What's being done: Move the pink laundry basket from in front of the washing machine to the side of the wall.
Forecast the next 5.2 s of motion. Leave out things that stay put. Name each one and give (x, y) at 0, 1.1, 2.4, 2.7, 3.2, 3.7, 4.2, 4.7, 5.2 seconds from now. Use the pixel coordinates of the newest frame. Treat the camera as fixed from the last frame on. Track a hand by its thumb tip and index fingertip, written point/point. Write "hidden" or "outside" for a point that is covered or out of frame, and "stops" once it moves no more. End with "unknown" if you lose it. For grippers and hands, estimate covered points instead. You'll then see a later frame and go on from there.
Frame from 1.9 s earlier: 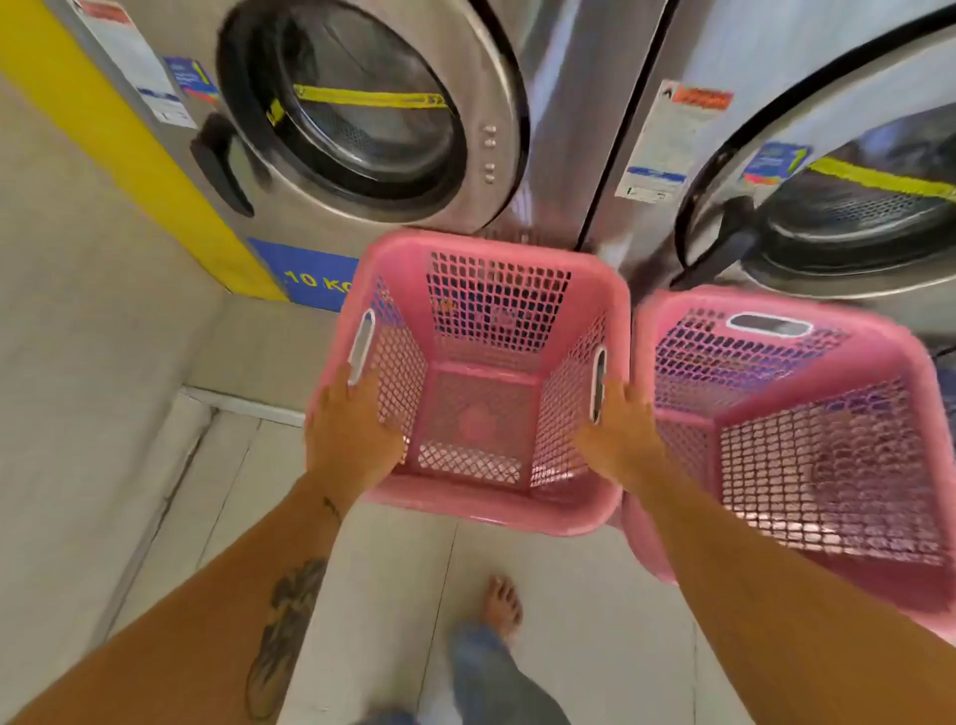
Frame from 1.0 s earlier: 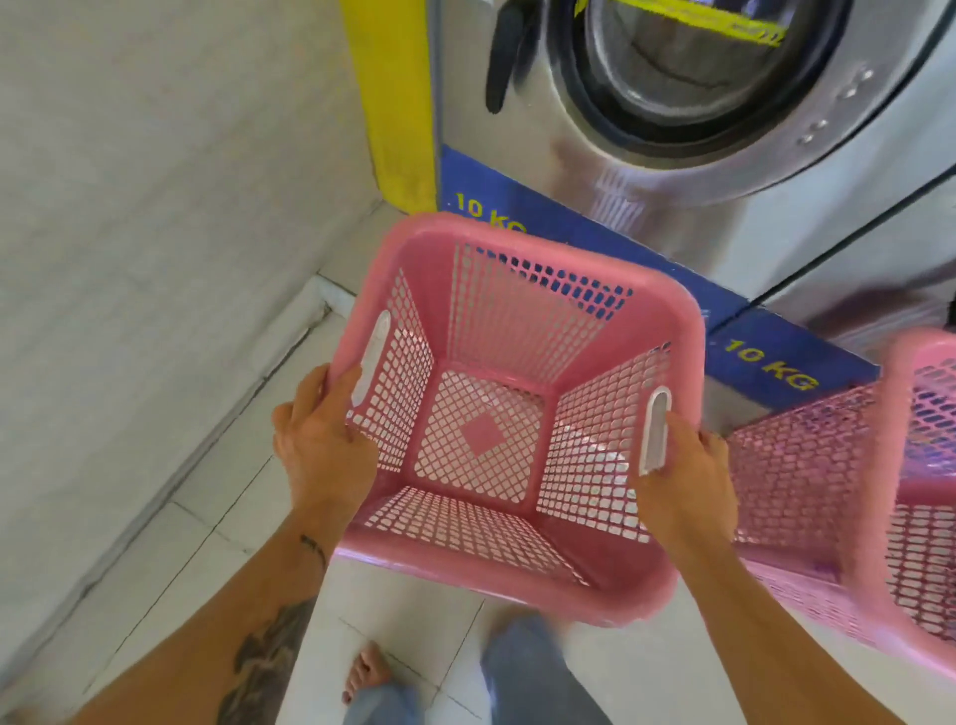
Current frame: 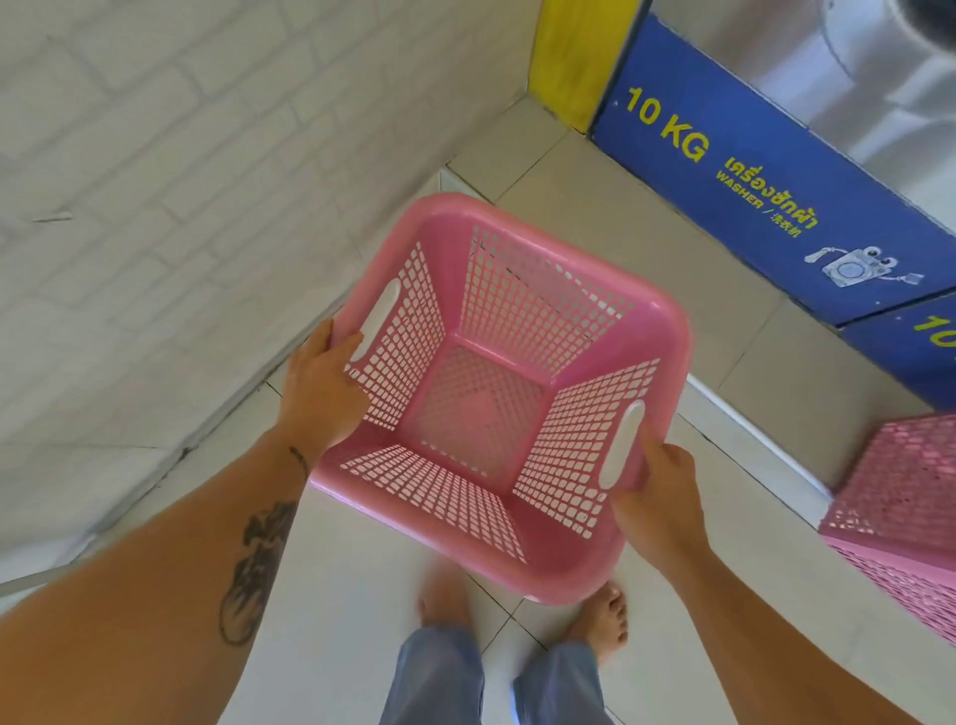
pink square laundry basket: (493, 396) (519, 389) stops
pink square laundry basket: (901, 516) (901, 516) (892, 628) (780, 615) (728, 556) (677, 538) stops
left hand: (346, 383)/(358, 331) outside (885, 685)/(935, 615) (739, 648)/(767, 586) (687, 584)/(709, 526) outside unknown
right hand: (617, 489)/(627, 414) outside outside outside outside outside unknown

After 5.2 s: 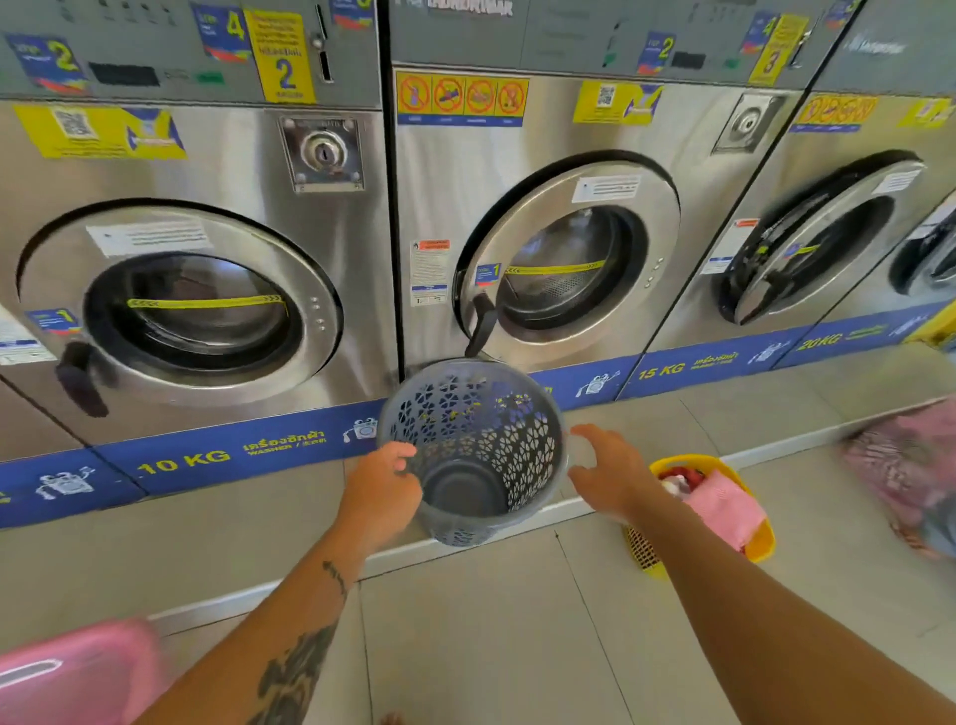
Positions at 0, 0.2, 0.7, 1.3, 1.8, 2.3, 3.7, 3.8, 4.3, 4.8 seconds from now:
gray round laundry basket: (472, 451) (472, 451) (471, 457) (445, 516) (376, 642) (378, 688) (364, 649) stops
left hand: (405, 475)/(414, 444) (423, 458)/(411, 430) (413, 482)/(393, 457) (364, 560)/(349, 532) outside/(223, 715) outside outside outside unknown
right hand: (573, 466)/(572, 429) (570, 440)/(564, 411) (551, 428)/(547, 403) (536, 469)/(524, 444) (460, 606)/(449, 567) (449, 666)/(443, 628) outside outside outside outside

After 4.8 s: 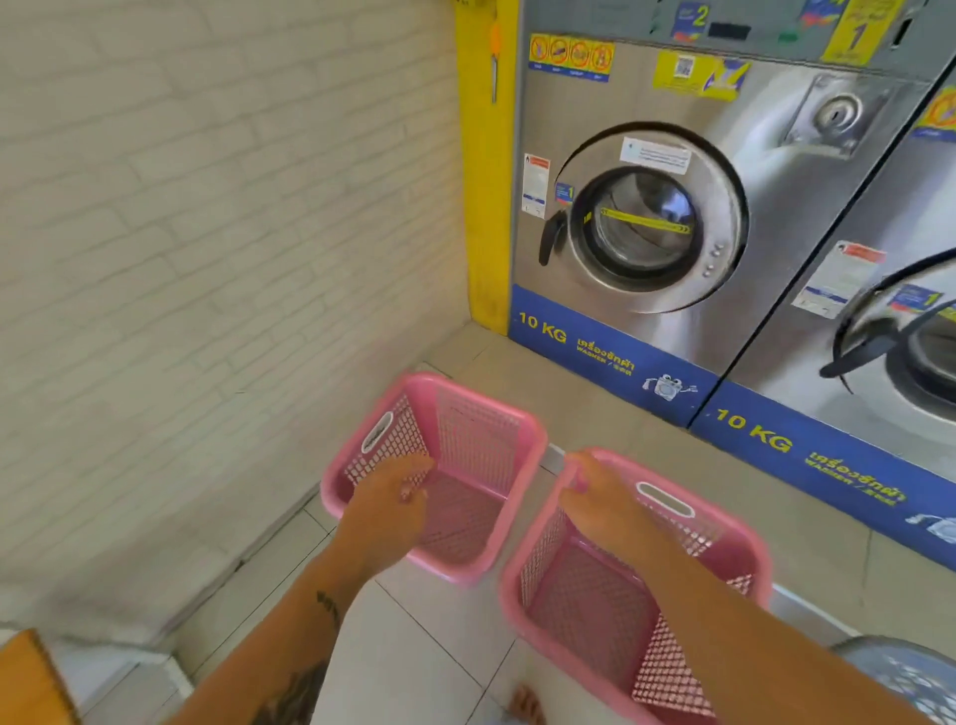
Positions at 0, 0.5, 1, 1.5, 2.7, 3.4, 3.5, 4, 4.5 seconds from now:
pink square laundry basket: (441, 471) (441, 471) (442, 489) (396, 478) hidden hidden hidden hidden hidden
left hand: (412, 484)/(437, 459) (389, 440)/(389, 415) (368, 440)/(376, 422) (274, 443)/(287, 418) unknown
right hand: (566, 493)/(558, 466) (494, 469)/(504, 445) (499, 492)/(510, 462) (486, 443)/(482, 411) unknown

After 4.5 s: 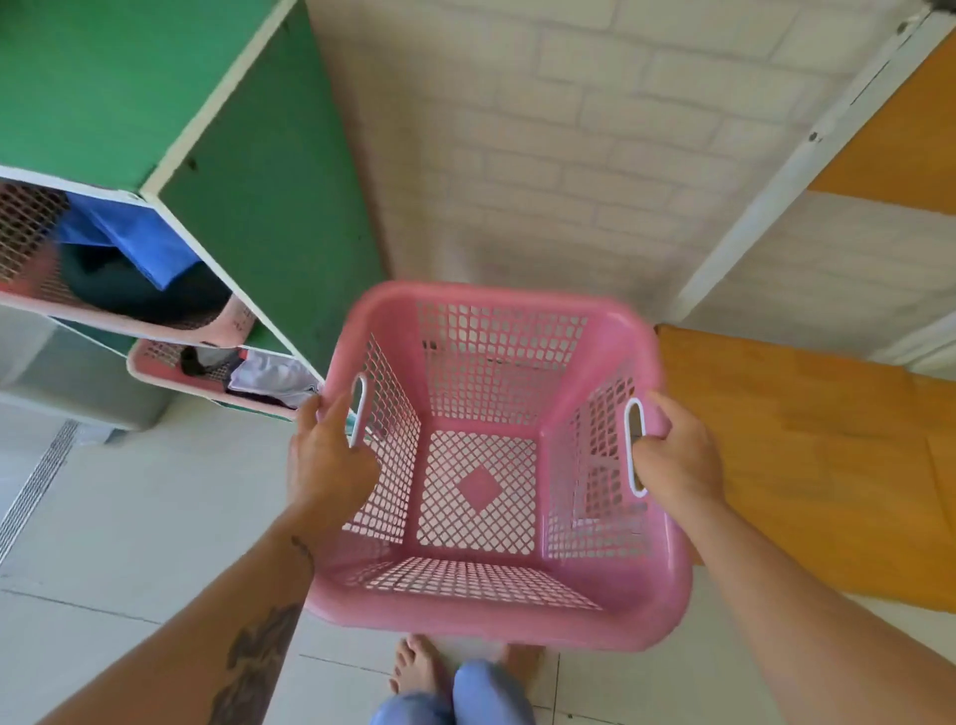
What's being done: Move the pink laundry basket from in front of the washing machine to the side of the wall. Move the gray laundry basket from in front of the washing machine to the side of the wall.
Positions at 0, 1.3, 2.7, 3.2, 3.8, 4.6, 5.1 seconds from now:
pink square laundry basket: (496, 466) (478, 439) stops
left hand: (352, 458)/(357, 387) (434, 393)/(471, 365) unknown
right hand: (661, 450)/(653, 388) (748, 468)/(740, 392) unknown

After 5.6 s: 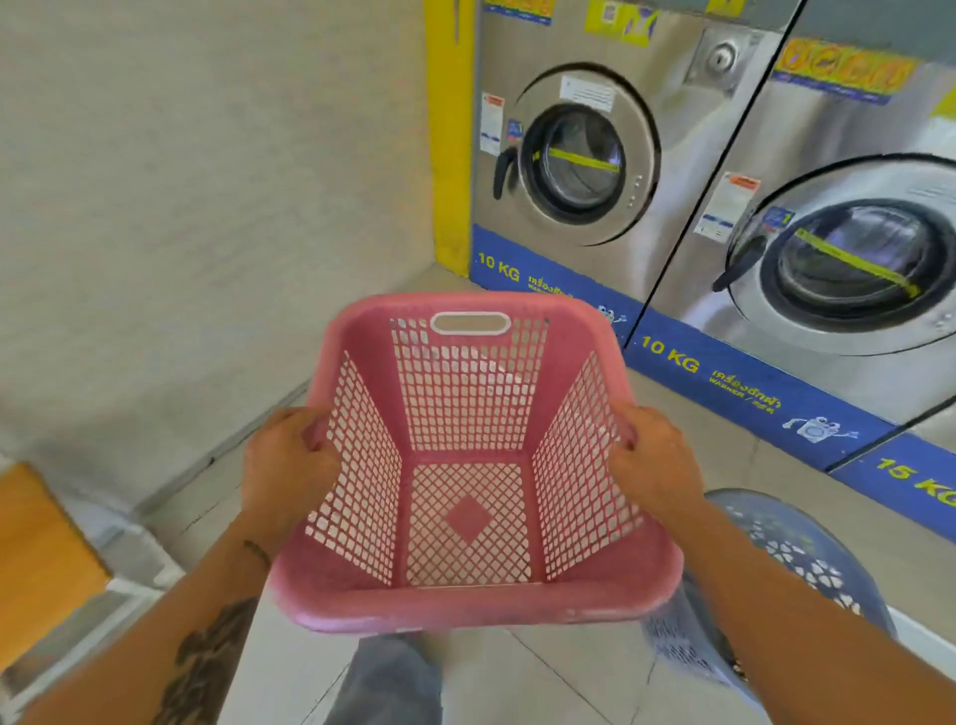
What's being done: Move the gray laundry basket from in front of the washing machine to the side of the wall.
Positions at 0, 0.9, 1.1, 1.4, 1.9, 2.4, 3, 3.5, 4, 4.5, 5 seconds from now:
pink square laundry basket: (475, 466) outside hidden hidden hidden hidden hidden outside outside stops

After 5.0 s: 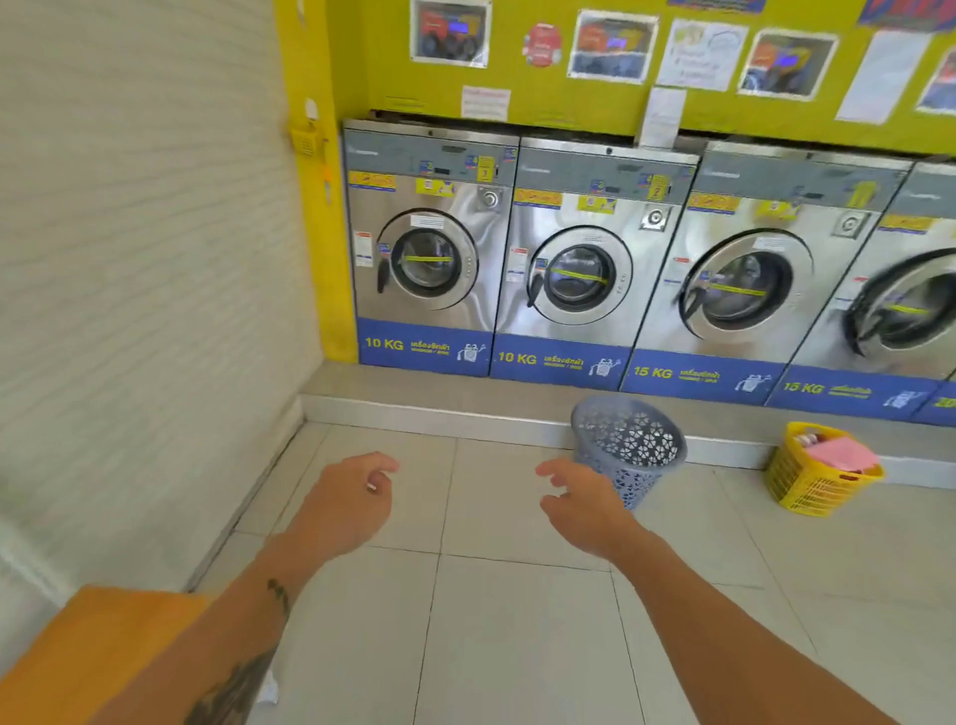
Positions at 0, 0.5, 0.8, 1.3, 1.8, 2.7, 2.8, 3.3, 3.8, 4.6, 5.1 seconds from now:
gray round laundry basket: (627, 448) (627, 448) (627, 448) (627, 448) (627, 448) (623, 407) (617, 391) (570, 357) (492, 480) outside hidden
left hand: (381, 478)/(403, 471) (574, 352)/(586, 355) (630, 349)/(642, 349) (643, 347)/(647, 341) (609, 394)/(605, 384) (579, 374)/(574, 365) (575, 359)/(570, 352) (540, 353)/(527, 342) (507, 551)/(464, 539) unknown
right hand: (543, 503)/(530, 475) (676, 396)/(672, 385) (730, 367)/(731, 364) (719, 366)/(723, 362) (684, 413)/(690, 408) (679, 386)/(680, 375) (675, 368)/(675, 356) (616, 316)/(600, 301) (509, 382)/(480, 361) outside unknown

